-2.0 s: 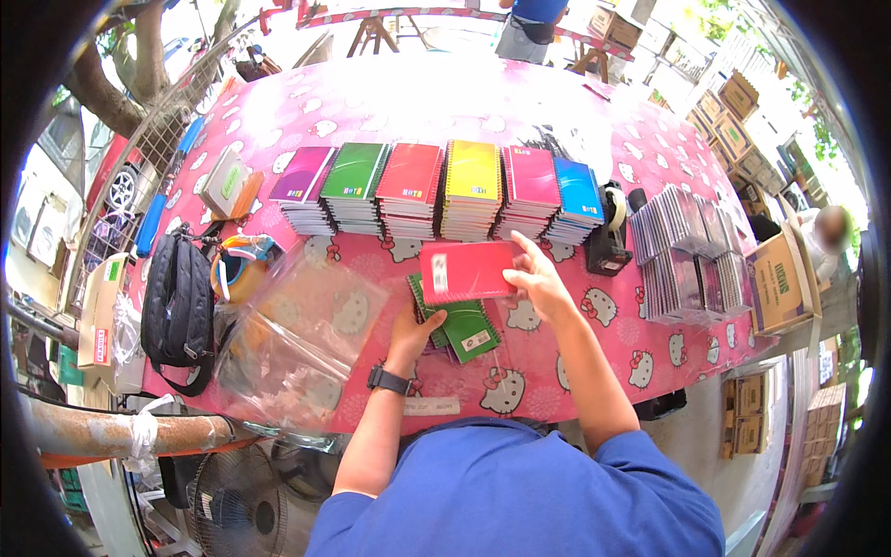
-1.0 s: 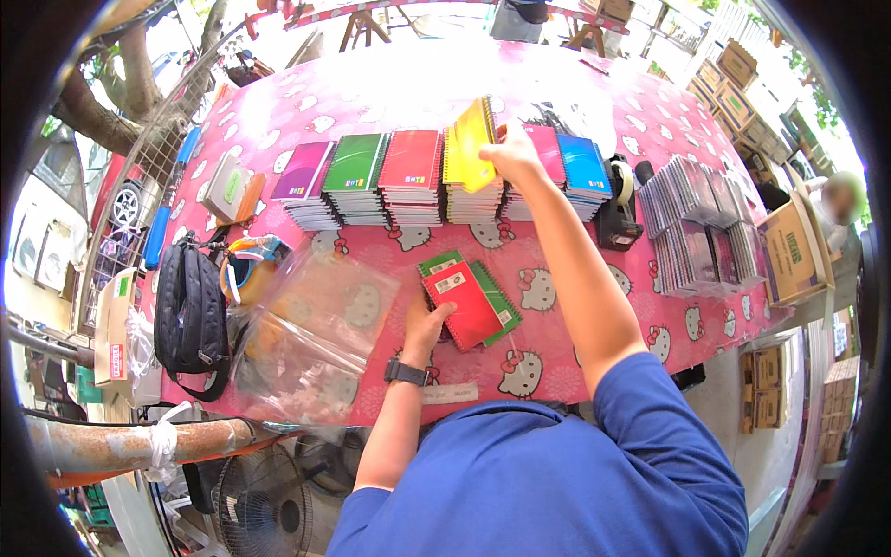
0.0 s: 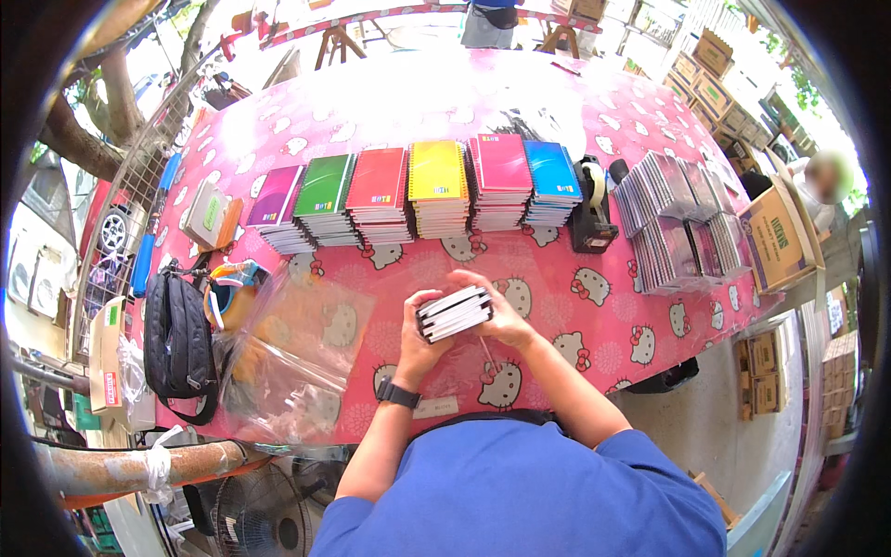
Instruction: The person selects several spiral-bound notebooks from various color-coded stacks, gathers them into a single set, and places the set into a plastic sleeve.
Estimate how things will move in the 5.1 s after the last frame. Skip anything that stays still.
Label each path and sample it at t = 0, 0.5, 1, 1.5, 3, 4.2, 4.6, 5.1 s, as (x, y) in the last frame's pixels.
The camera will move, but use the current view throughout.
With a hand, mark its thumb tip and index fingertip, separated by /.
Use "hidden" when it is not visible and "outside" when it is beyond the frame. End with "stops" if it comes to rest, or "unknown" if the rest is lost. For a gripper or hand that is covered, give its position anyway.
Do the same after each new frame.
set of spiral notebooks: (454, 313) (457, 322) (454, 324) (453, 322) (469, 298) (471, 330) (464, 334) (468, 300)
pink spiral notebook: (501, 163) (501, 163) (503, 159) (510, 144) hidden hidden hidden hidden
blue spiral notebook: (551, 170) (551, 170) (551, 170) (551, 170) hidden hidden hidden (470, 299)
left hand: (455, 331)/(432, 291) (453, 313)/(437, 299) (443, 311)/(433, 306) (442, 310)/(438, 303) (482, 322)/(448, 283) (476, 360)/(448, 307) (474, 352)/(439, 317) (471, 300)/(449, 297)
right hand: (468, 326)/(461, 272) (492, 285)/(490, 253) (487, 193)/(479, 175) (533, 155)/(539, 154) (488, 317)/(480, 277) (490, 357)/(482, 297) (475, 353)/(471, 306) (476, 308)/(475, 289)

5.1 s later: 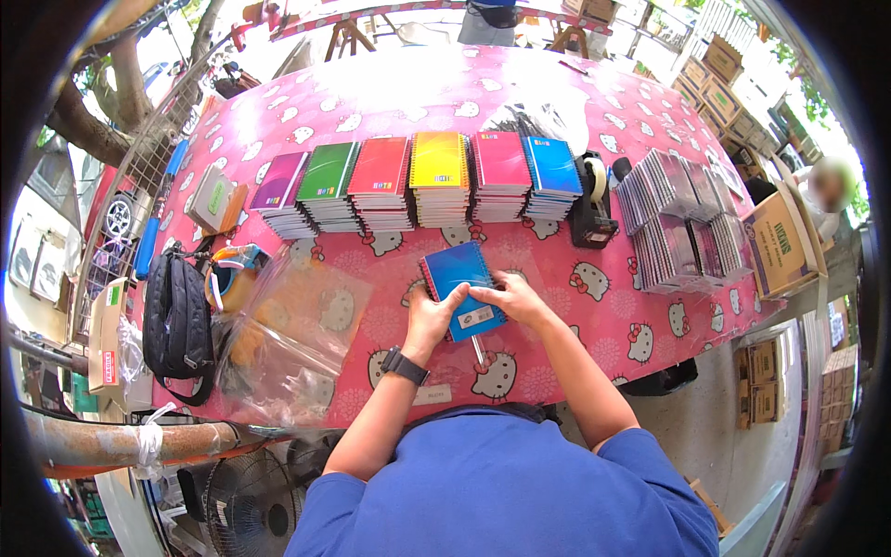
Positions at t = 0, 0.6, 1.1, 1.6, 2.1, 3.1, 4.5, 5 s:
set of spiral notebooks: (462, 291) (455, 297) (455, 297) (447, 290) (467, 304) (462, 307) (452, 314) (450, 309)
blue spiral notebook: (464, 290) (456, 295) (456, 295) (448, 287) (469, 304) (463, 308) (452, 314) (450, 309)
clear plastic sleeve: (473, 317) (473, 317) (494, 310) (457, 283) (465, 301) (465, 305) (455, 313) (452, 306)
left hand: (465, 291)/(444, 289) (414, 319)/(397, 291) (417, 277)/(402, 263) (422, 235)/(382, 217) (465, 307)/(445, 273) (462, 314)/(446, 276) (419, 310)/(427, 299) (426, 310)/(423, 296)
right hand: (470, 299)/(470, 282) (516, 299)/(527, 268) (519, 308)/(521, 285) (456, 324)/(449, 304) (490, 263)/(476, 250) (508, 229)/(508, 226) (468, 321)/(479, 301) (460, 318)/(466, 277)

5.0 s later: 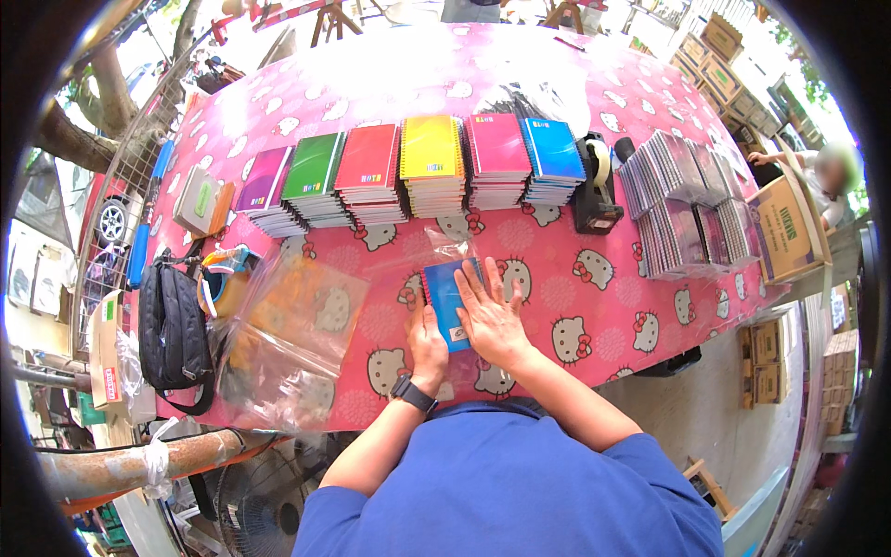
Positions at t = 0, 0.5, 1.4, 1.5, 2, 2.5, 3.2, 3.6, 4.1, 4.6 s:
blue spiral notebook: (451, 302) (451, 305) (454, 301) (456, 303) (457, 303) (464, 302) (467, 305) (468, 310) (459, 310) (460, 312)
clear plastic sleeve: (454, 305) (455, 306) (446, 303) (445, 303) (443, 299) (446, 296) (464, 320) (465, 308) (460, 308) (459, 312)
left hand: (426, 304)/(423, 289) (422, 306)/(415, 294) (460, 347)/(460, 327) (448, 352)/(449, 337) (416, 255)/(417, 252) (372, 251)/(370, 236) (449, 324)/(435, 284) (451, 327)/(439, 282) (450, 326)/(416, 288) (449, 325)/(434, 286)
right hand: (462, 311)/(467, 269) (453, 319)/(448, 278) (424, 324)/(448, 307) (433, 324)/(449, 308) (440, 317)/(449, 309) (454, 310)/(454, 308) (456, 308)/(456, 306) (466, 345)/(459, 273) (456, 341)/(460, 264) (456, 350)/(444, 286)

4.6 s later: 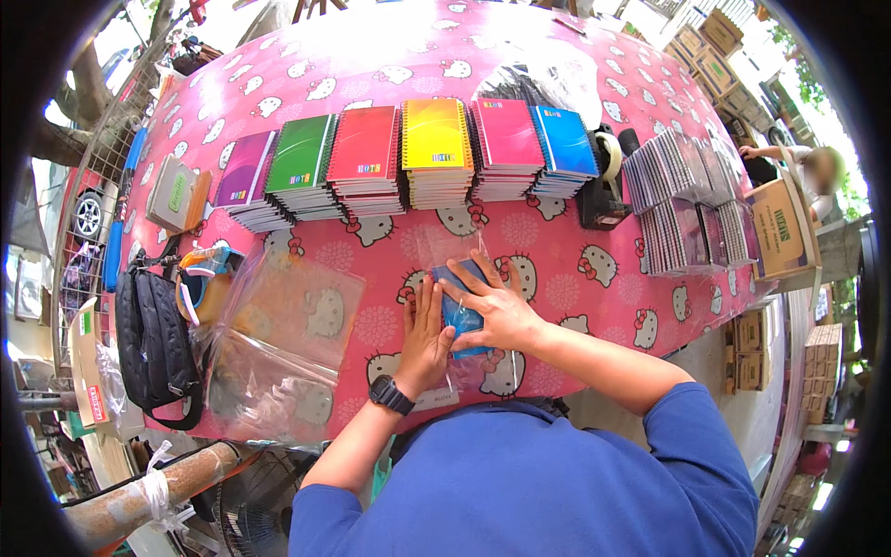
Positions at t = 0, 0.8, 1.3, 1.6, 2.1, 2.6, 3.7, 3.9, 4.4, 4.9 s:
set of spiral notebooks: (461, 309) (467, 303) (463, 303) (461, 303) (472, 302) (469, 300) (486, 306) (479, 314) (483, 311) (477, 309)
clear plastic sleeve: (462, 312) (467, 307) (464, 304) (462, 303) (472, 307) (469, 306) (488, 298) (480, 304) stops
piece of clear tape: hidden hidden (595, 183) (607, 196) (481, 249) hidden hidden hidden hidden hidden
left hand: (453, 326)/(435, 283) (468, 324)/(464, 275) (460, 321)/(456, 274) (458, 320)/(453, 273) (471, 315)/(450, 249) (470, 309)/(435, 243) (489, 341)/(460, 279) (461, 360)/(411, 299) (479, 358)/(479, 314) (444, 354)/(454, 329)
right hand: (458, 350)/(445, 283) (490, 396)/(483, 393) (595, 182)/(611, 181) (609, 206)/(622, 204) (487, 251)/(496, 242) (499, 306)/(525, 287) (499, 339)/(507, 268) (525, 346)/(535, 290) (515, 346)/(496, 327) (510, 353)/(483, 335)

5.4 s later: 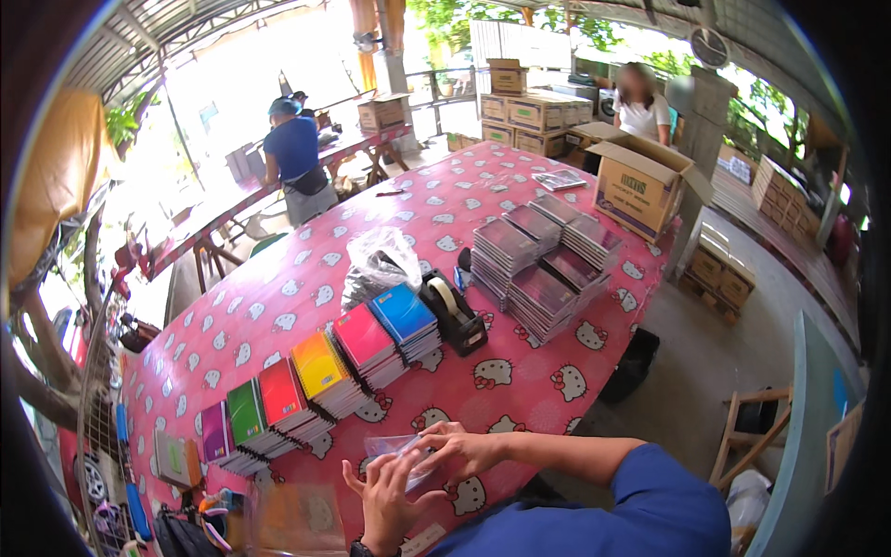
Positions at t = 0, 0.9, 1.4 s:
left hand: (436, 481)/(429, 477) (431, 512)/(403, 477) (431, 512)/(416, 473)
right hand: (452, 484)/(417, 475) (471, 495)/(420, 485) (465, 493)/(417, 491)

